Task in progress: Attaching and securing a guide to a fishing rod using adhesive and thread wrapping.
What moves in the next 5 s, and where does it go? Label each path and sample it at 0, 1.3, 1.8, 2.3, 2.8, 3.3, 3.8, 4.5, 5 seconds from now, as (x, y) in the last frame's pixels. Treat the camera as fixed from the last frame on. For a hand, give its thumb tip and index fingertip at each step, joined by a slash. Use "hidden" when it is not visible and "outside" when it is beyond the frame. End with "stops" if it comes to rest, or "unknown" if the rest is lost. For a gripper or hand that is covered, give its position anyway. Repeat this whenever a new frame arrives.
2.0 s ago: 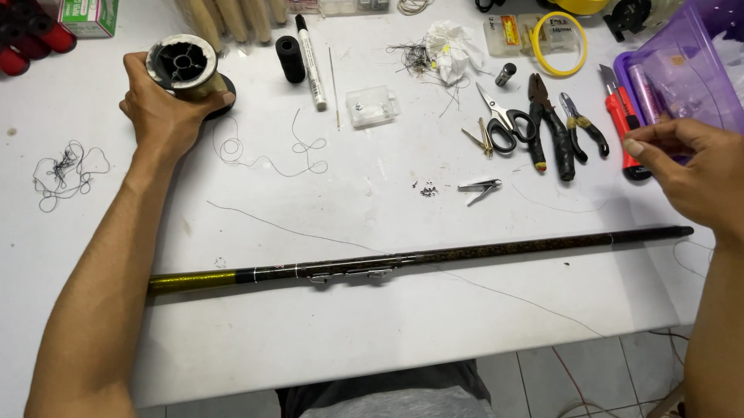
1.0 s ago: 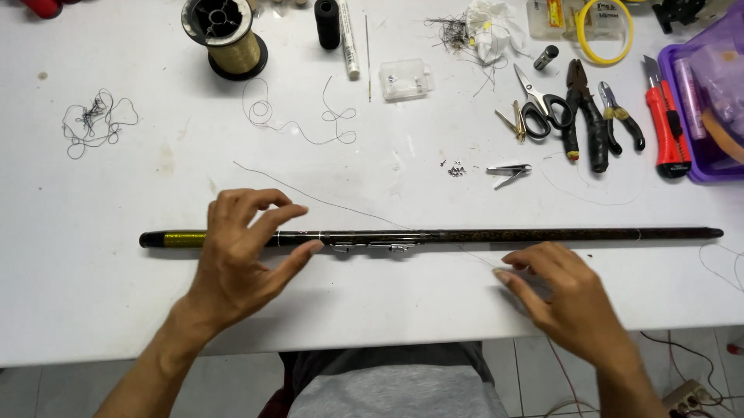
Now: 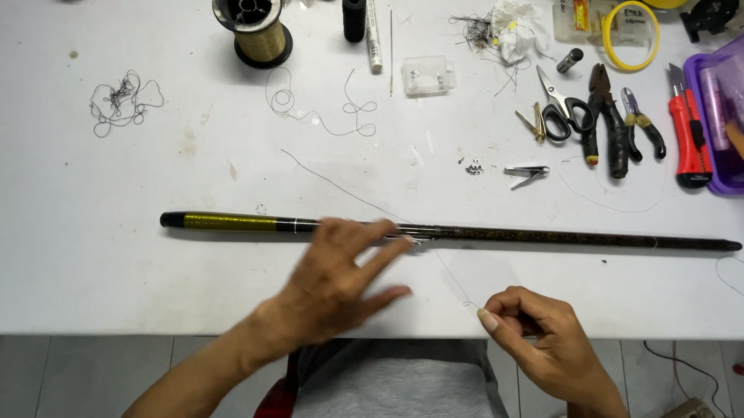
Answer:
black and gold fishing rod: (446, 233) (446, 233) (446, 233) (446, 233) (446, 233) (446, 233) (446, 233) (446, 235) (483, 193)
long strand of black thread: (459, 288) (481, 274) (443, 275) (463, 278) (456, 267) (464, 271) (471, 270) (495, 275) (579, 279)
left hand: (409, 292)/(407, 243) (432, 308)/(433, 301) (367, 265)/(367, 272) (420, 274)/(418, 272) (403, 242)/(402, 248) (416, 402)/(410, 378) (419, 326)/(415, 306) (335, 246)/(313, 228) (341, 228)/(318, 210)
right hand: (486, 318)/(487, 330) (460, 287)/(411, 256) (459, 282)/(452, 285) (467, 288)/(450, 227) (462, 271)/(453, 276) (475, 265)/(466, 269) (482, 266)/(472, 270) (511, 285)/(499, 286) (641, 318)/(626, 316)

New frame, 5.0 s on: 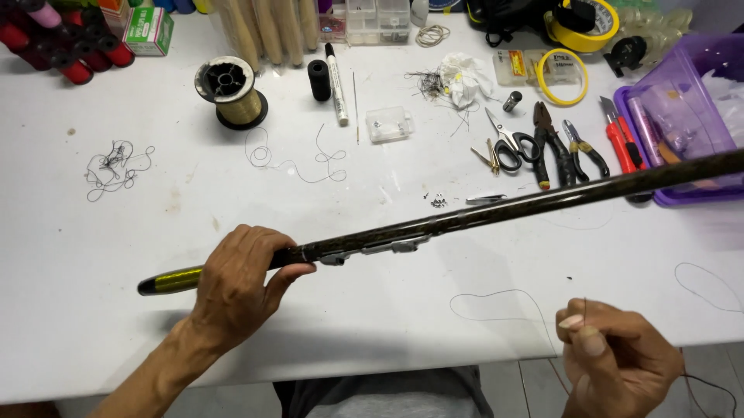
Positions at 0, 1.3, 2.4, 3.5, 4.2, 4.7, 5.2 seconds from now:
black and gold fishing rod: (442, 223) (545, 103) (530, 133) (534, 119) (518, 110) (509, 104) (507, 102)
long strand of black thread: (523, 294) (471, 211) (432, 227) (442, 238) (434, 238) (433, 271) (436, 280)
left hand: (312, 266)/(292, 251) (438, 242)/(436, 227) (421, 246)/(408, 203) (417, 244)/(419, 207) (409, 229)/(422, 222) (403, 226)/(420, 224) (406, 223)/(421, 216)
right hand: (586, 326)/(576, 325) (482, 224)/(487, 187) (434, 233)/(446, 228) (446, 249)/(460, 236) (445, 247)/(465, 229) (434, 253)/(419, 195) (421, 264)/(401, 200)

